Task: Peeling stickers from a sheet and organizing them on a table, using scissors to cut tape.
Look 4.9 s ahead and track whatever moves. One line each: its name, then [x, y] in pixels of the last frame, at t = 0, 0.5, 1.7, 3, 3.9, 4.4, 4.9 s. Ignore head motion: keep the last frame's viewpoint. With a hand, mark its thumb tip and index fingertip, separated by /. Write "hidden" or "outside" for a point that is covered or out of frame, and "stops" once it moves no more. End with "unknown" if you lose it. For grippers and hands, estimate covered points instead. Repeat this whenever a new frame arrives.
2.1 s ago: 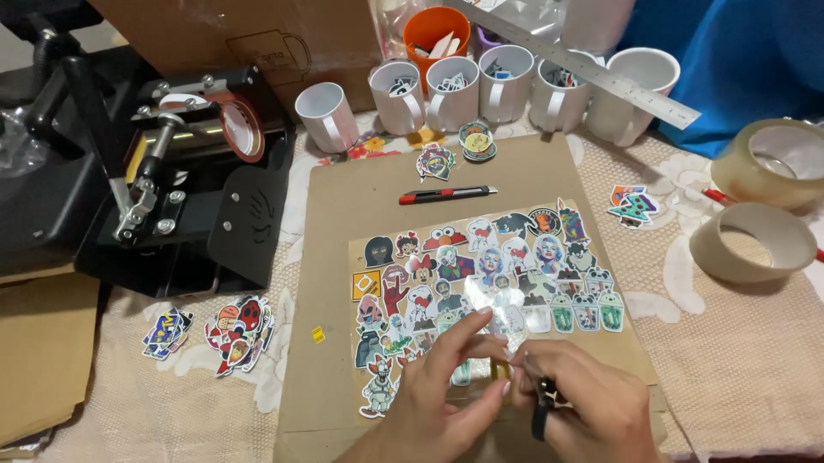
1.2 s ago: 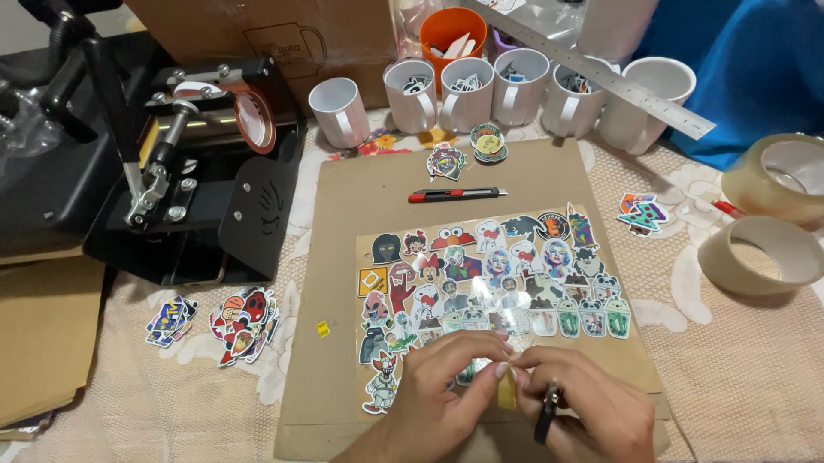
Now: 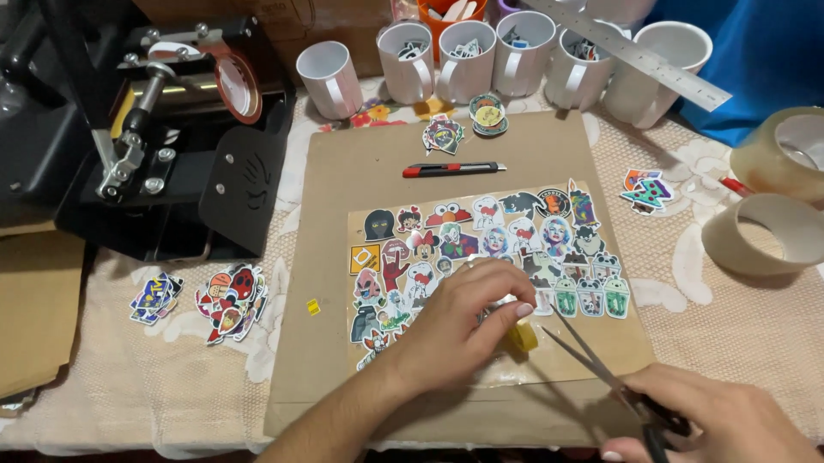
black-handled scissors: [621, 388] [646, 382] [640, 374] [619, 361] [627, 361] [623, 359] [616, 344]
small yellow tape roll: [523, 336] [526, 347] [525, 357] hidden [518, 323] [519, 326] [522, 319]
left hand: [523, 303]/[527, 310] [544, 311]/[549, 320] [542, 305]/[550, 316] [530, 319]/[535, 246] [527, 305]/[520, 222] [531, 302]/[517, 217] [530, 298]/[503, 211]
right hand: [611, 453]/[612, 388] [647, 443]/[649, 399] [645, 431]/[635, 389] [620, 405]/[623, 377] [625, 405]/[645, 380] [618, 403]/[631, 375] [612, 386]/[625, 361]

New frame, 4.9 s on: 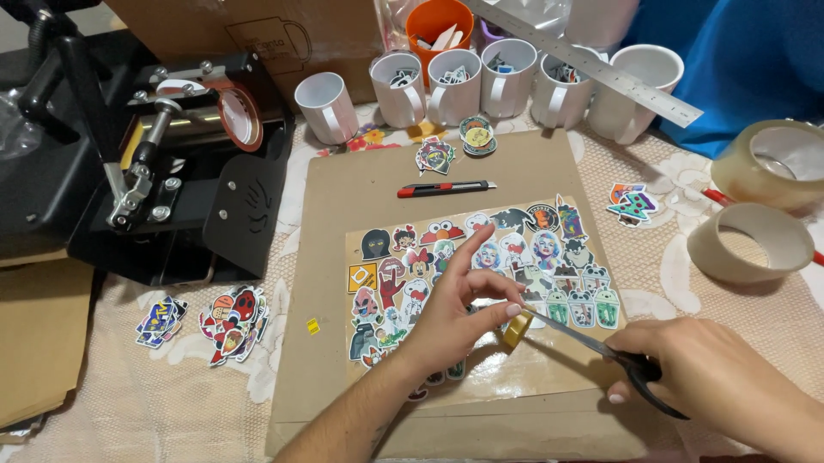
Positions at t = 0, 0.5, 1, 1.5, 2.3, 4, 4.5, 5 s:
black-handled scissors: [609, 352] [589, 314] stops
small yellow tape roll: [515, 329] [514, 285] stops
left hand: [519, 307]/[492, 225] [460, 348]/[467, 274] [443, 389]/[442, 294] [327, 348]/[256, 323] [229, 360]/[191, 333] unknown
right hand: [607, 394]/[619, 369] [607, 345]/[594, 319] [508, 382]/[500, 357] [494, 353]/[485, 352] [443, 363]/[437, 343] outside outside unknown

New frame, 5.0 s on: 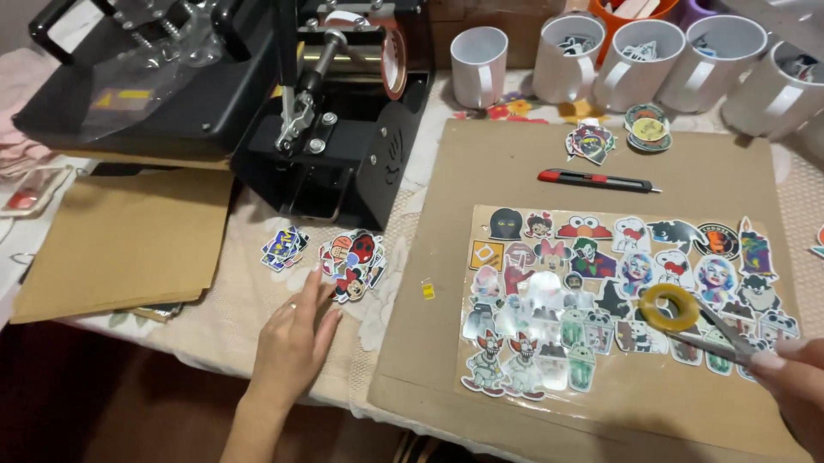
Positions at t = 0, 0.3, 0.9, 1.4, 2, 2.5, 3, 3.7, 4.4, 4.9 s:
rounded cartoon sticker with white back: [350, 287] [311, 300] [407, 342] [493, 364] [491, 375] [491, 353] [636, 292] [750, 243] stops
left hand: [340, 312]/[318, 268] [310, 323]/[298, 283] [398, 354]/[364, 294] [481, 372]/[443, 302] [480, 381]/[441, 323] [480, 369]/[433, 304] [470, 371]/[458, 318] [484, 417]/[521, 366] [441, 378]/[428, 326] [321, 332]/[304, 311]

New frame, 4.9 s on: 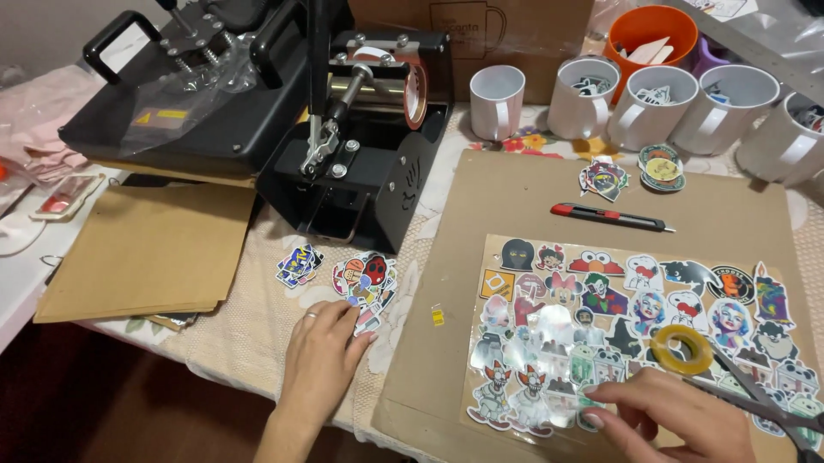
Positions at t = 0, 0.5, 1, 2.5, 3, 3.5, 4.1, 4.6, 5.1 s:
black-handled scissors: [769, 412] [769, 412] [769, 412] [769, 412] [769, 412] [769, 412] [775, 415] [785, 427] [813, 445]
small yellow tape roll: [680, 350] [680, 350] [680, 350] [680, 350] [680, 350] [680, 350] [680, 350] [684, 355] [701, 362]
oblong pink and blue sticker with white back: [368, 318] [366, 305] [439, 356] [530, 402] [543, 409] [756, 383] outside stops
left hand: [372, 337]/[358, 314] [351, 339]/[364, 326] [428, 362]/[424, 343] [522, 423]/[524, 384] [532, 421]/[531, 365] [552, 426]/[519, 344] [538, 415]/[546, 402] [650, 372]/[668, 361] [658, 378]/[681, 371]
right hand: [585, 411]/[587, 402] [581, 425]/[580, 402] [554, 423]/[549, 423] [573, 438]/[538, 409] [568, 425]/[575, 437] [745, 379]/[750, 395] [760, 442]/[768, 394] outside/[771, 417] outside/[790, 432]

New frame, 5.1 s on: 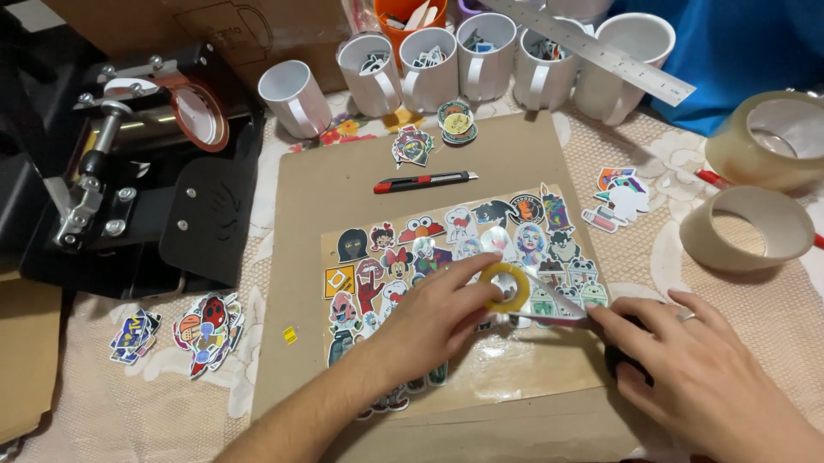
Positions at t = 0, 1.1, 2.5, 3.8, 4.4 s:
black-handled scissors: [594, 322] [529, 357] [529, 357] [493, 345] [549, 390]
small yellow tape roll: [505, 287] [446, 391] [461, 404] [438, 350] hidden
left hand: [484, 312]/[496, 300] [443, 411]/[421, 413] [394, 395]/[413, 385] [409, 328]/[423, 330] [434, 319]/[440, 321]
right hand: [626, 366]/[591, 314] [476, 396]/[507, 378] [489, 411]/[506, 375] [468, 378]/[479, 353] [552, 450]/[577, 431]

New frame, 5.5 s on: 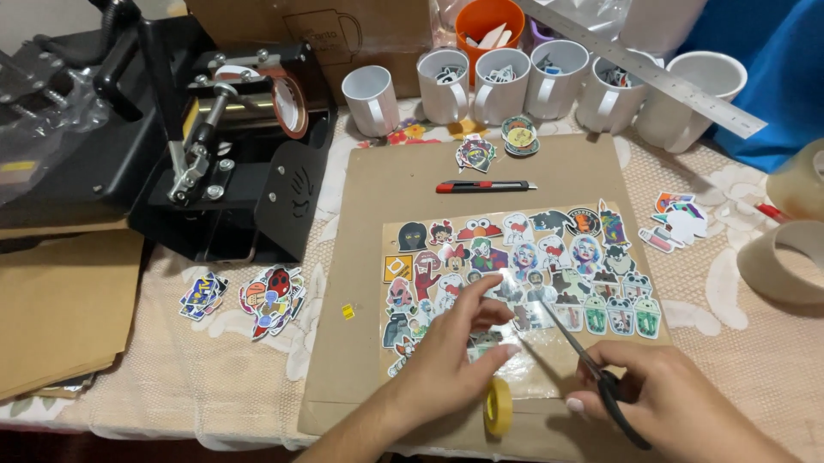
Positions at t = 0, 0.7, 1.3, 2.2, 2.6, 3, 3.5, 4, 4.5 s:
black-handled scissors: [591, 365] [545, 394] [537, 278] [537, 282] [529, 275] [559, 267] [560, 310] stops
small yellow tape roll: [497, 406] [485, 393] [494, 265] [511, 265] [496, 279] [476, 291] [473, 290] [469, 289] [466, 287]
left hand: [514, 355]/[504, 286] [472, 338]/[463, 287] [447, 232]/[430, 190] [490, 273]/[469, 224] [485, 275]/[471, 235] [475, 264]/[452, 215] [475, 262]/[455, 206] [479, 264]/[460, 206] [467, 253]/[432, 186]
right hand: [568, 405]/[585, 396] [501, 423]/[532, 418] [501, 300]/[515, 290] [510, 298]/[525, 283] [499, 297]/[517, 296] [538, 312]/[552, 293] [556, 356]/[575, 339] [554, 353]/[569, 338] [554, 349]/[566, 332]

